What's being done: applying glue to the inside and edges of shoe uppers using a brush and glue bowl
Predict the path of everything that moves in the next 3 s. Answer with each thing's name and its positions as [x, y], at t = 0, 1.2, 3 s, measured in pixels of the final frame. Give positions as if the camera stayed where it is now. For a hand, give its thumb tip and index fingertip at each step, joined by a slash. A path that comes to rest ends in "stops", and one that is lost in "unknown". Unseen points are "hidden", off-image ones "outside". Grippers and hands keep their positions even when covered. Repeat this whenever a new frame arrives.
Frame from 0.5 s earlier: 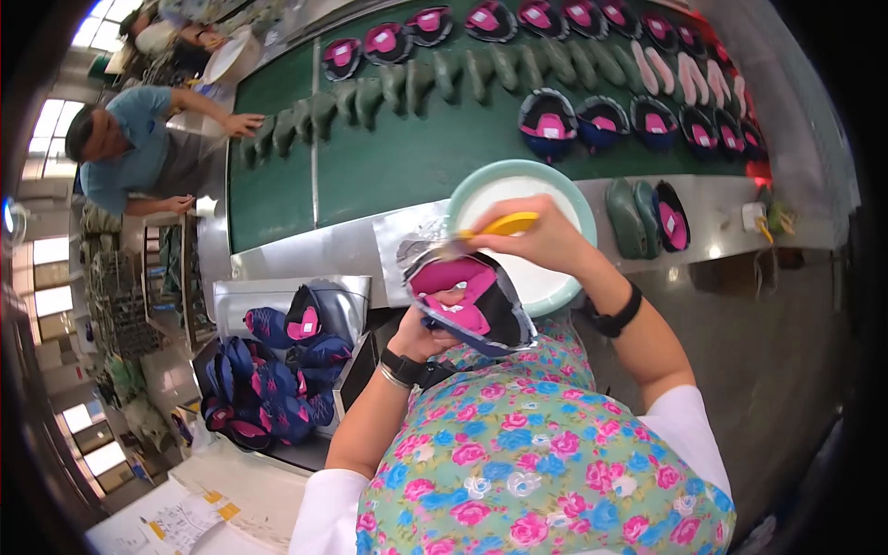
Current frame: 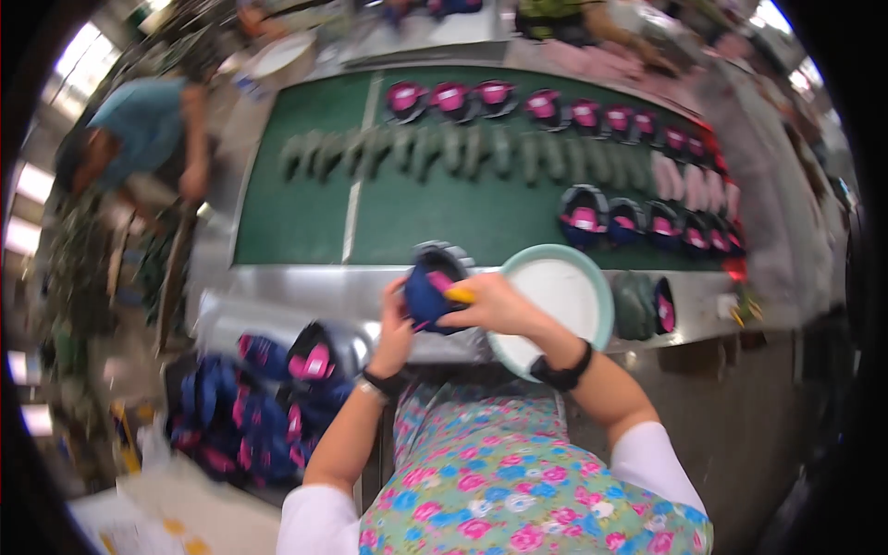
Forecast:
yellow-handled glue brush: [458, 294] [418, 319] [532, 327]
navy shoe upper with pink lining: [436, 287] [537, 218] [537, 218]
navy shoe upper with pink lining: [312, 354] [392, 282] [457, 333]
left hand: [419, 315]/[408, 277] [391, 334]/[383, 275] [446, 352]/[439, 310]
right hand: [447, 327]/[451, 303] [401, 353]/[397, 308] [520, 326]/[527, 330]

